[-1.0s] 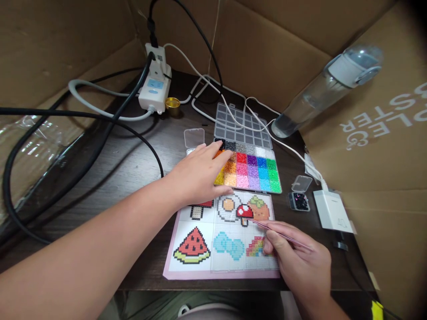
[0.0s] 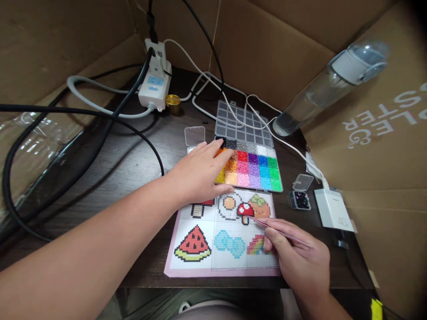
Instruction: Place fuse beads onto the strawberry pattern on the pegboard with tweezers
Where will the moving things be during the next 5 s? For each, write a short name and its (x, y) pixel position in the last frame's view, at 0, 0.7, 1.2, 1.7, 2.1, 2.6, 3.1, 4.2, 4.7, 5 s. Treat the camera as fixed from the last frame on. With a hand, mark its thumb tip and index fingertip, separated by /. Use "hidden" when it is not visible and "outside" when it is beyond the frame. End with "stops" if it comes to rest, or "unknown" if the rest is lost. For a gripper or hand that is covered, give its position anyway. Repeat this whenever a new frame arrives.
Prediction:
pink tweezers: (282, 234) (283, 234) (284, 235) (284, 231) (292, 187) (254, 171) stops
right hand: (266, 226)/(259, 221) (268, 227)/(260, 221) (268, 230)/(261, 226) (270, 227)/(263, 221) (275, 181)/(270, 175) (241, 168)/(240, 166) stops

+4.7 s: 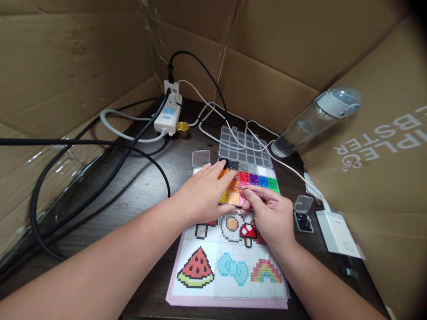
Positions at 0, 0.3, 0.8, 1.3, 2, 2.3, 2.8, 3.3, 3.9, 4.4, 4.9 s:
pink tweezers: (257, 192) (257, 192) (257, 193) (264, 194) (306, 260) (292, 264) (289, 264) (289, 265) (289, 264) (292, 261) (317, 232)
right hand: (245, 188)/(243, 187) (244, 188)/(243, 188) (245, 188)/(243, 188) (252, 190)/(249, 188) (288, 248)/(281, 240) (278, 256)/(269, 253) (275, 258)/(267, 251) (274, 258)/(266, 251) (274, 259)/(266, 250) (278, 257)/(271, 246) (300, 225)/(293, 220)

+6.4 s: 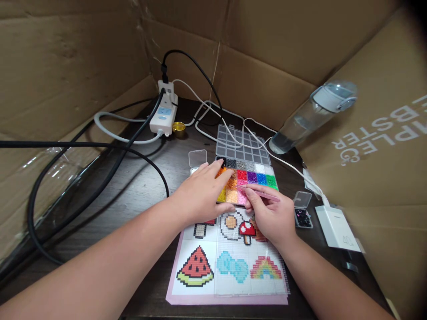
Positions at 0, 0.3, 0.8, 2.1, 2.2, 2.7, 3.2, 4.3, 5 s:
pink tweezers: (258, 193) (259, 192) (262, 193) (263, 193) (263, 193) (281, 201) (297, 254) (291, 257) (290, 258)
right hand: (245, 188)/(243, 187) (247, 188)/(244, 187) (249, 188)/(245, 188) (249, 187)/(247, 189) (249, 187)/(247, 188) (268, 196)/(262, 193) (281, 245)/(272, 240) (275, 251)/(265, 249) (274, 251)/(266, 248)

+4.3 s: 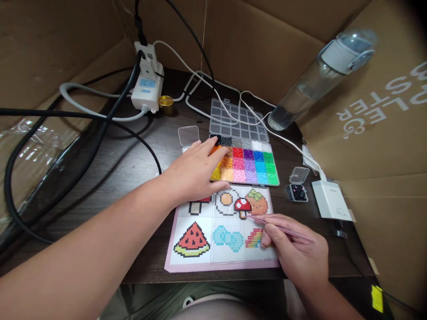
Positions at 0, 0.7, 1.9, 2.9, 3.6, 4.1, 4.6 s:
pink tweezers: (282, 228) (282, 229) (255, 169) stops
right hand: (267, 224)/(258, 222) (267, 223)/(258, 221) (242, 163)/(239, 163) (242, 164)/(239, 165) stops

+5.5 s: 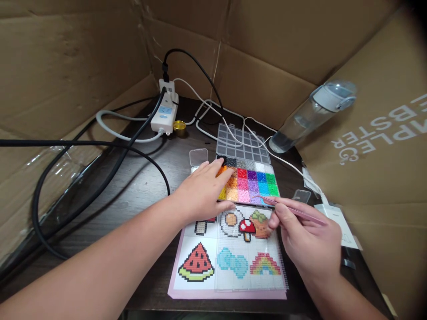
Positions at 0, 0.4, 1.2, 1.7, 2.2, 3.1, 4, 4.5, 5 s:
pink tweezers: (292, 210) (302, 252) (290, 256) (289, 255) (290, 255) stops
right hand: (276, 205)/(270, 200) (284, 244)/(275, 237) (275, 249)/(266, 245) (276, 250)/(266, 245) (275, 251)/(267, 246) (279, 250)/(271, 248) (276, 249)/(269, 246) (277, 249)/(269, 244) (279, 248)/(271, 243)

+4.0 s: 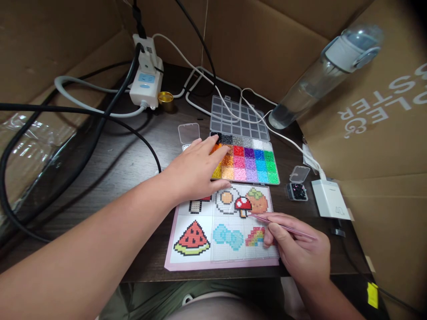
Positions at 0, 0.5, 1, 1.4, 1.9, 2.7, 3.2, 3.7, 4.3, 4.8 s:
pink tweezers: (284, 227) (285, 227) (285, 226) (285, 226) (284, 225) (306, 199) (259, 168) (253, 166) stops
right hand: (270, 223)/(262, 221) (270, 223)/(263, 219) (272, 222)/(264, 218) (272, 222)/(263, 217) (271, 222)/(263, 216) (291, 195)/(285, 184) (245, 165)/(241, 159) (239, 162)/(235, 160) stops

